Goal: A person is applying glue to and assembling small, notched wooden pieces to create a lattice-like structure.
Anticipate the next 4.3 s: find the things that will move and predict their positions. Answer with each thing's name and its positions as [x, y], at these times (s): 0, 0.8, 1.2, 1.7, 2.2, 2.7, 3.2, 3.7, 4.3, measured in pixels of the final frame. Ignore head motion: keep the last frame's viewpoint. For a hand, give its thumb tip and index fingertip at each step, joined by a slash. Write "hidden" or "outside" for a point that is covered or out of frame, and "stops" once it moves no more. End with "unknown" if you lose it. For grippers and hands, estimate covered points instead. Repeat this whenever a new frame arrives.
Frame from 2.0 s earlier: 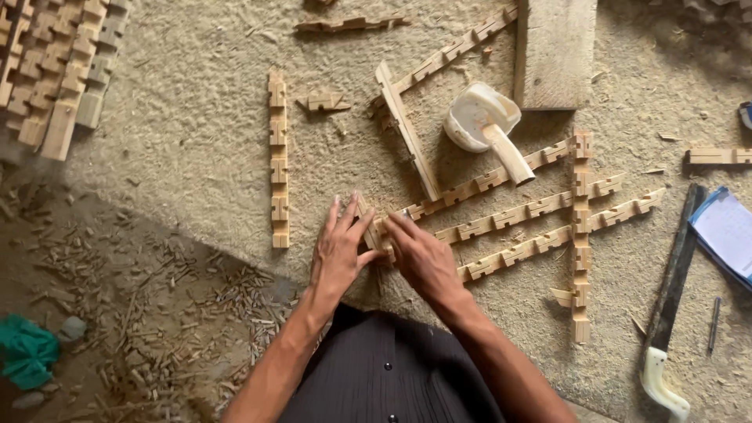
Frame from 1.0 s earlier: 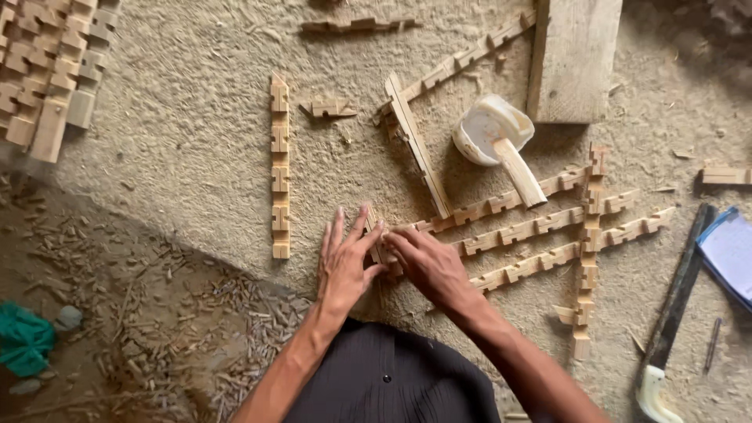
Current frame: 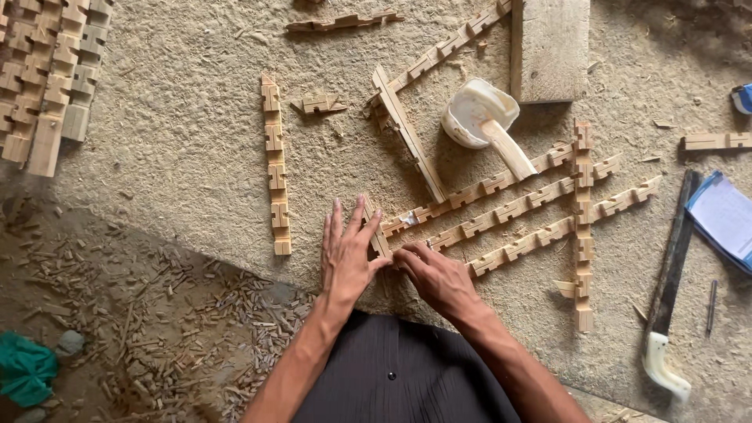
left hand: [392, 260]/[378, 212] [389, 266]/[378, 209] [390, 260]/[378, 211] [393, 261]/[381, 213] [387, 262]/[377, 207] [353, 241]/[381, 206] [369, 233]/[377, 196] [370, 235]/[371, 191] [385, 252]/[380, 215]
right hand: [402, 269]/[394, 256] [405, 283]/[400, 257] [410, 268]/[406, 255] [408, 274]/[405, 258] [404, 298]/[394, 265] [389, 285]/[391, 264] [399, 276]/[379, 241] [405, 280]/[375, 245] [408, 295]/[387, 256]

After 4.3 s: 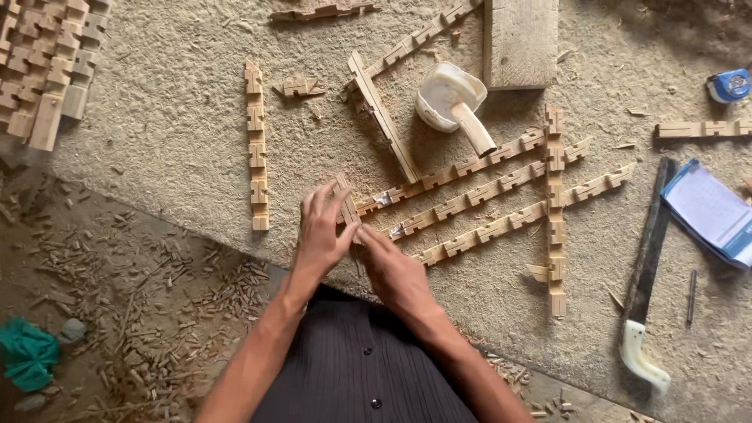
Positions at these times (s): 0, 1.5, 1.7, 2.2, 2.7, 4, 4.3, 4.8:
medium notched wooden strip: [383, 118] [384, 200] [386, 200] [384, 191] [378, 198] [379, 193] stops
left hand: [354, 225]/[348, 188] [361, 269]/[366, 247] [361, 271]/[363, 250] [363, 269]/[366, 247] [364, 272]/[366, 249] [400, 238]/[380, 183] [400, 236]/[378, 179] [390, 241]/[381, 177]
right hand: [373, 266]/[352, 226] [394, 260]/[401, 237] [395, 256]/[401, 237] [395, 248]/[398, 231] [391, 246]/[392, 230] [414, 274]/[414, 250] [394, 260]/[410, 236] [399, 257]/[403, 238]

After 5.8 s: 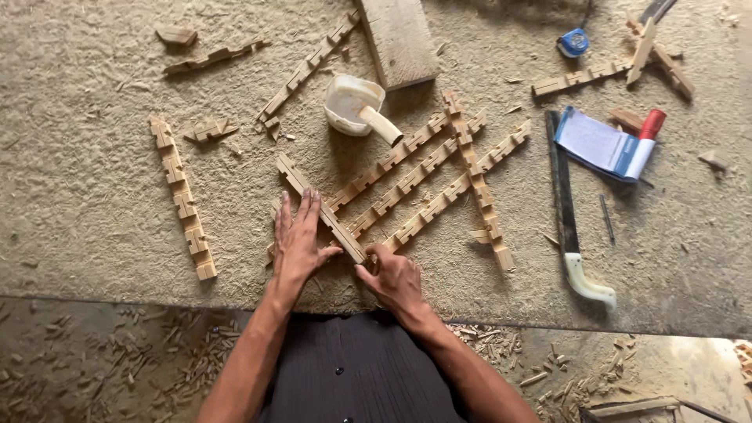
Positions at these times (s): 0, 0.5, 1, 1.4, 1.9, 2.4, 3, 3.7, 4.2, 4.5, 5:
medium notched wooden strip: [322, 209] [314, 205] [292, 205] [321, 218] [328, 216] [319, 210] [315, 208] [316, 206] [315, 203] [313, 200] [319, 206]
left hand: [346, 252]/[319, 193] [332, 237]/[299, 220] [335, 245]/[325, 237] [346, 256]/[342, 247] [317, 245]/[317, 234] [304, 236]/[301, 212] [330, 259]/[327, 250] [331, 257]/[326, 252] [330, 224]/[325, 210] [335, 219]/[322, 207] [345, 247]/[322, 206]
right hand: [360, 271]/[369, 258] [372, 267]/[378, 244] [371, 264]/[365, 247] [351, 288]/[357, 262] [354, 272]/[358, 251] [351, 266]/[349, 245] [353, 262]/[347, 245] [351, 260]/[338, 232] [353, 258]/[338, 230] [355, 256]/[338, 226] [366, 269]/[367, 242]

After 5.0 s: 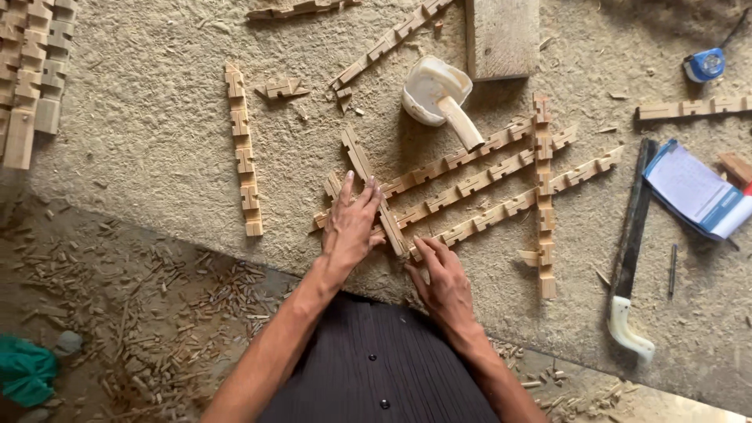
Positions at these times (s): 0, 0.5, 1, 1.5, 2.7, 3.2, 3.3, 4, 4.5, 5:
medium notched wooden strip: [376, 193] [373, 186] [373, 182] [374, 183] [370, 177] [372, 186] stops
left hand: [392, 239]/[378, 192] [380, 237]/[378, 189] [383, 237]/[378, 185] [379, 246]/[371, 221] [378, 233]/[386, 207] [378, 239]/[387, 212] [378, 241]/[388, 215] [377, 235]/[389, 226] [378, 235]/[389, 226] [383, 243]/[391, 224]
right hand: [408, 266]/[416, 240] [395, 249]/[394, 230] [396, 253]/[393, 226] [393, 251]/[396, 232] [391, 247]/[389, 221] [417, 248]/[417, 227] [427, 255]/[426, 234] [423, 253]/[411, 243] [426, 254]/[413, 247] [542, 258]/[566, 244]

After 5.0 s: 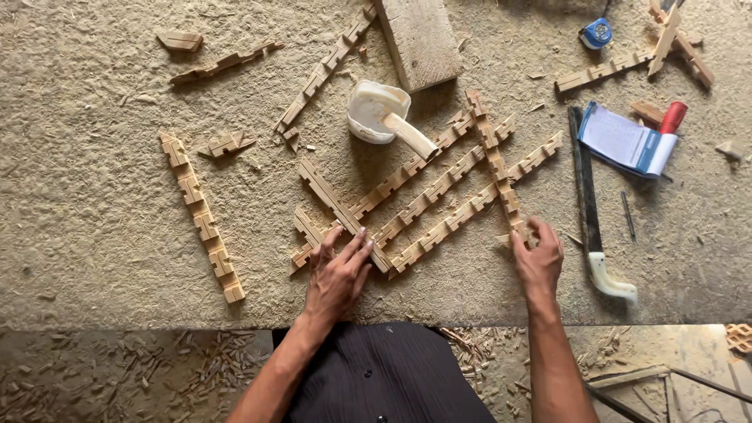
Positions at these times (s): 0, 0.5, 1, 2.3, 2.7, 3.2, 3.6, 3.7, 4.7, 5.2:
long notched wooden strip with a square end: [498, 174] [330, 259] [270, 170] [213, 251] [231, 239] [210, 257] [212, 253] [213, 253] [223, 245] [224, 246]
flat wooden glue stick: [410, 136] [410, 136] [407, 122] [422, 226] [418, 231] [410, 230] [418, 230] [415, 228] [429, 255] [425, 257]
left hand: [367, 265]/[369, 245] [386, 298]/[384, 266] [324, 209]/[307, 223] [248, 250]/[258, 264] [270, 247]/[282, 267] [245, 262]/[259, 279] [252, 258]/[264, 277] [253, 257]/[264, 276] [264, 255]/[273, 267] [269, 258]/[277, 271]
right hand: [516, 236]/[534, 217] [426, 303]/[428, 281] [400, 133]/[412, 114] [451, 249]/[446, 230] [439, 263]/[436, 241] [429, 266]/[419, 254] [444, 266]/[427, 258] [441, 263]/[426, 255] [452, 292]/[443, 281] [448, 295]/[440, 281]

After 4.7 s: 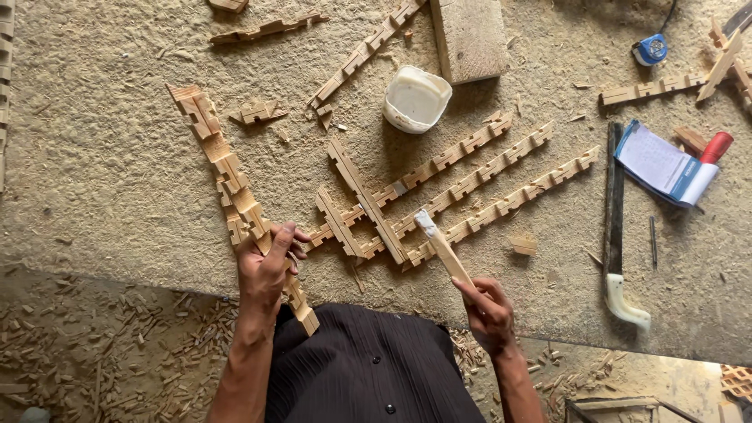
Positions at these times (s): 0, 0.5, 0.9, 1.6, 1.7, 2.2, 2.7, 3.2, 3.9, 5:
long notched wooden strip with a square end: [247, 211] [249, 213] [258, 217] [323, 199] [328, 194] [324, 200] [315, 210] [313, 214] [318, 224] [332, 209]
flat wooden glue stick: [445, 251] [442, 253] [472, 232] [447, 104] [461, 104] [485, 236] [447, 252] [448, 257] [458, 111] [470, 284]
left hand: [290, 226]/[297, 240] [294, 229]/[300, 244] [300, 229]/[307, 247] [313, 171]/[335, 187] [321, 165]/[342, 180] [335, 185]/[336, 180] [325, 197]/[331, 193] [322, 202]/[328, 195] [326, 208]/[332, 207] [346, 201]/[342, 192]
right hand: [466, 291]/[460, 278] [462, 293]/[457, 278] [495, 266]/[496, 248] [460, 109]/[456, 102] [493, 112]/[485, 113] [520, 262]/[516, 251] [474, 291]/[469, 280] [476, 297]/[470, 286] [466, 116]/[466, 120] [495, 325]/[499, 305]

